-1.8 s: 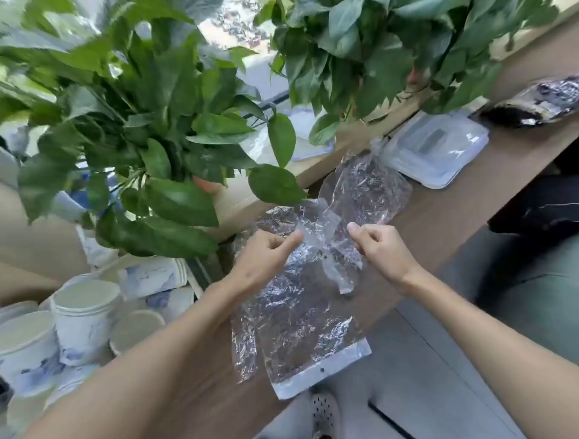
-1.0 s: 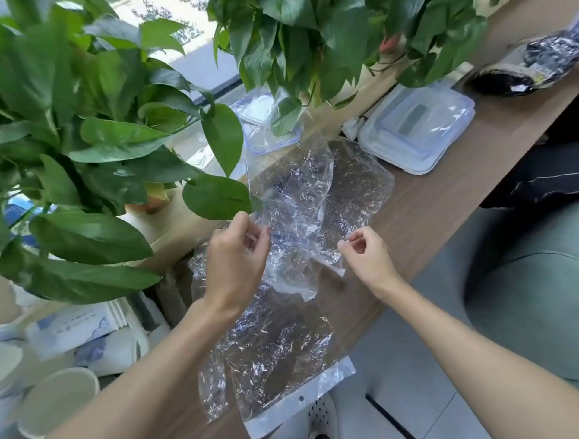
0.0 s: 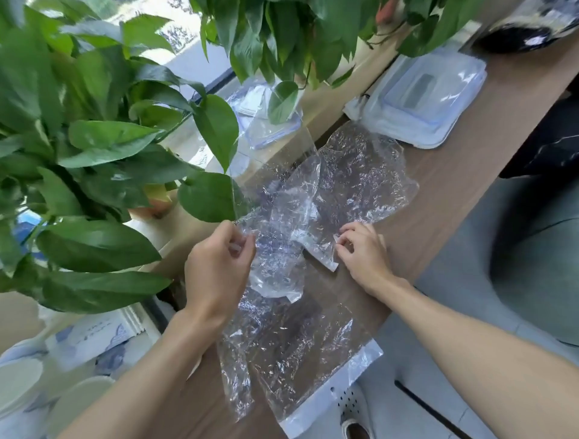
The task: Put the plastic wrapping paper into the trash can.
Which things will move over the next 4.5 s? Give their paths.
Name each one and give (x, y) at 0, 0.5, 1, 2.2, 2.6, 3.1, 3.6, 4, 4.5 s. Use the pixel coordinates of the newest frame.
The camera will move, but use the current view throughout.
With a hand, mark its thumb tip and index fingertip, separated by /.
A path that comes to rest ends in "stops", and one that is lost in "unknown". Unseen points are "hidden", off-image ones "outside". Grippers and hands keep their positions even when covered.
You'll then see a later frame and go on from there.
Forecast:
clear crinkled plastic wrapper: (276, 217) (293, 278) hidden hidden outside outside outside outside hidden
clear plastic wrapper: (360, 186) (453, 358) hidden hidden outside outside outside hidden hidden
left hand: (251, 233)/(241, 250) (269, 280)/(250, 287) outside unknown
right hand: (338, 243)/(338, 250) (440, 313)/(449, 309) unknown

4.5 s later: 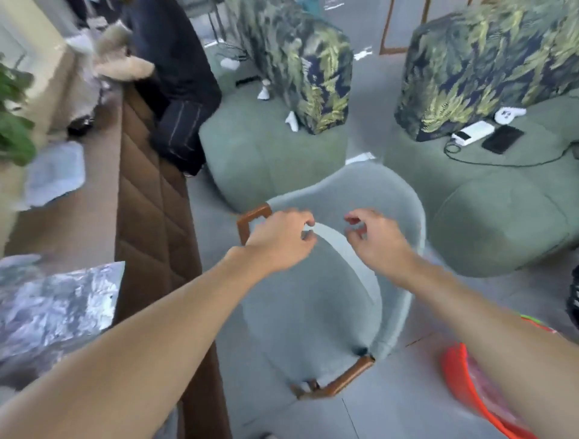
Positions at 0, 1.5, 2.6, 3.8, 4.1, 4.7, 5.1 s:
clear plastic bag with wide white header: (68, 303) (84, 311) (86, 274) (227, 237) (363, 255) outside (569, 394)
crumpled clear plastic bag with white header: outside outside outside (158, 233) (298, 246) (544, 334) (527, 346)
narrow clear plastic sleeve: (44, 358) (44, 358) (44, 358) (187, 288) (187, 322) (370, 368) (442, 354)
left hand: (310, 230)/(314, 223) (59, 357)/(31, 356) (53, 310)/(38, 313) (158, 259)/(151, 264) (282, 255)/(278, 237) (535, 363)/(542, 346) (522, 372)/(527, 362)
right hand: (347, 230)/(343, 220) (74, 309)/(75, 276) (94, 278)/(80, 256) (227, 244)/(219, 218) (366, 260)/(365, 223) outside (571, 400)/(578, 375)

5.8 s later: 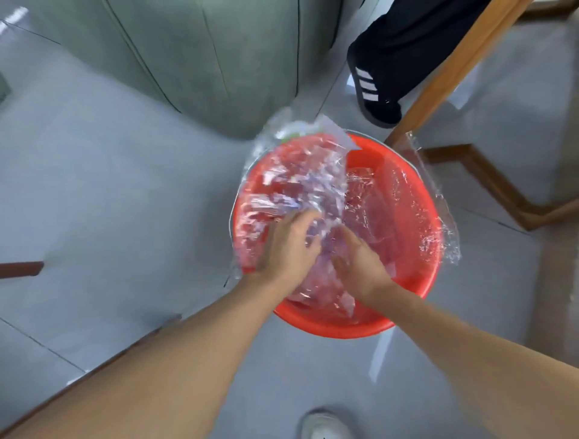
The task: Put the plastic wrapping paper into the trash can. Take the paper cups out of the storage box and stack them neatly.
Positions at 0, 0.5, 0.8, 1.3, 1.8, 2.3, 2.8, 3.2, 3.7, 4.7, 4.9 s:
clear plastic bag with wide white header: (339, 262) (339, 274) (335, 281) hidden hidden hidden hidden hidden hidden hidden hidden
crumpled clear plastic bag with white header: (294, 195) (308, 206) (309, 205) (298, 261) (298, 261) hidden hidden hidden hidden hidden hidden
left hand: (317, 239)/(323, 217) (331, 276)/(325, 232) (326, 260)/(311, 222) unknown

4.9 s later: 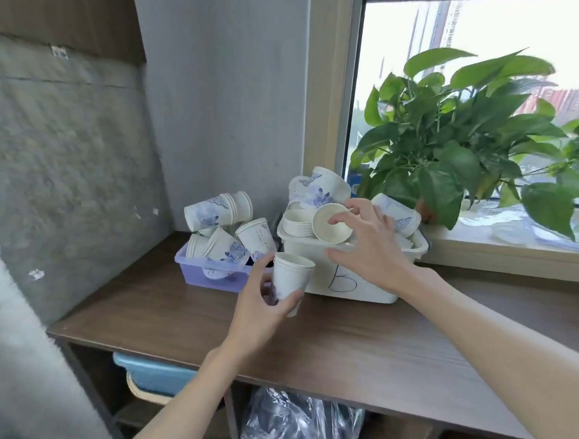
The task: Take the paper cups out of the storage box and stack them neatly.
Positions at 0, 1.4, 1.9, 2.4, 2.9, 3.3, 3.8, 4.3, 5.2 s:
stack of blue-patterned paper cups: (290, 282) (288, 319) (287, 317) (295, 314) (295, 312) (295, 312) (292, 312) (290, 315) (295, 231)
stack of blue-patterned paper cups: (332, 224) (300, 282) (293, 292) hidden hidden hidden hidden hidden hidden
stack of blue-patterned paper cups: (367, 229) (367, 229) (367, 229) (367, 229) (361, 217) (347, 219) (312, 265) (297, 285) hidden
left hand: (303, 292)/(280, 253) (302, 329)/(280, 283) (308, 322)/(278, 272) (315, 320)/(289, 273) (313, 322)/(287, 274) (314, 322)/(285, 274) (313, 321)/(283, 279) (311, 320)/(281, 279) (313, 232)/(291, 205)
right hand: (326, 251)/(329, 225) (298, 275)/(311, 255) (294, 287)/(298, 269) (354, 235)/(370, 218) (366, 232)/(369, 226) (349, 232)/(358, 228) (317, 264)/(325, 263) (301, 277)/(305, 272) (328, 183)/(343, 161)

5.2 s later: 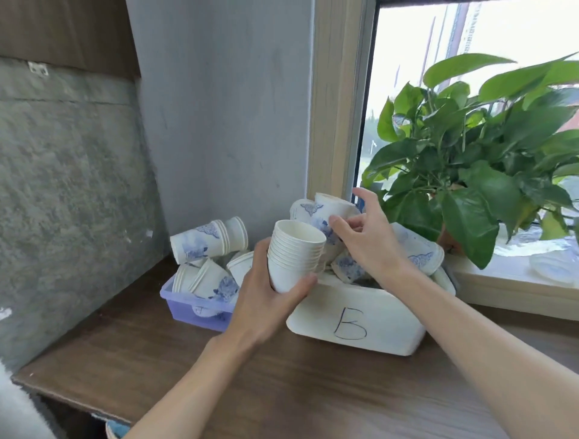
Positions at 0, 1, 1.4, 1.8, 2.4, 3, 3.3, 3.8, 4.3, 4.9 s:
stack of blue-patterned paper cups: (291, 272) (267, 349) (252, 354) (255, 357) (255, 354) (254, 352) (256, 352) (254, 354) (256, 357) (261, 359)
stack of blue-patterned paper cups: (333, 217) (292, 272) (260, 309) (266, 315) hidden hidden hidden hidden hidden hidden
stack of blue-patterned paper cups: (300, 258) (300, 258) (300, 258) (300, 258) (300, 258) (298, 257) (304, 250) (297, 233) (289, 279) (275, 301)
left hand: (312, 277)/(286, 241) (291, 357)/(269, 310) (276, 355)/(252, 319) (279, 358)/(257, 321) (276, 356)/(255, 322) (276, 355)/(254, 320) (276, 355)/(254, 320) (275, 357)/(254, 321) (278, 360)/(256, 318) (282, 363)/(259, 317)
right hand: (331, 214)/(350, 187) (301, 269)/(310, 277) (270, 298)/(278, 290) (272, 310)/(277, 301) (289, 283)/(297, 270) (300, 262)/(303, 258) (311, 250)/(314, 250) (325, 230)/(328, 230) (309, 270)/(313, 265) (283, 291)/(285, 276)

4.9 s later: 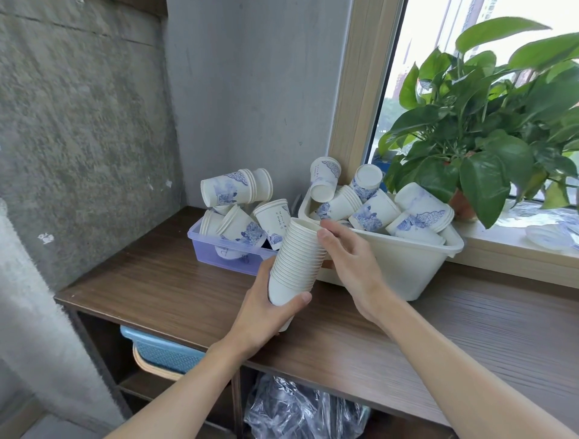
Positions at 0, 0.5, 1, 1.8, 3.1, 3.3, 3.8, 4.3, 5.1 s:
stack of blue-patterned paper cups: (324, 178) (324, 178) (324, 178) (321, 176) (301, 219) (303, 222) hidden hidden hidden
stack of blue-patterned paper cups: (365, 181) (365, 181) (365, 181) (365, 181) (365, 181) (365, 181) (365, 181) (368, 177) (338, 167)
left hand: (310, 292)/(287, 256) (311, 292)/(286, 250) stops
right hand: (315, 229)/(314, 220) (303, 231)/(306, 218) (294, 236)/(296, 224) (306, 189)/(315, 139) (300, 210)/(303, 191) (304, 207)/(301, 196) (306, 207)/(310, 189) (359, 187)/(370, 153) (334, 189)/(364, 180)

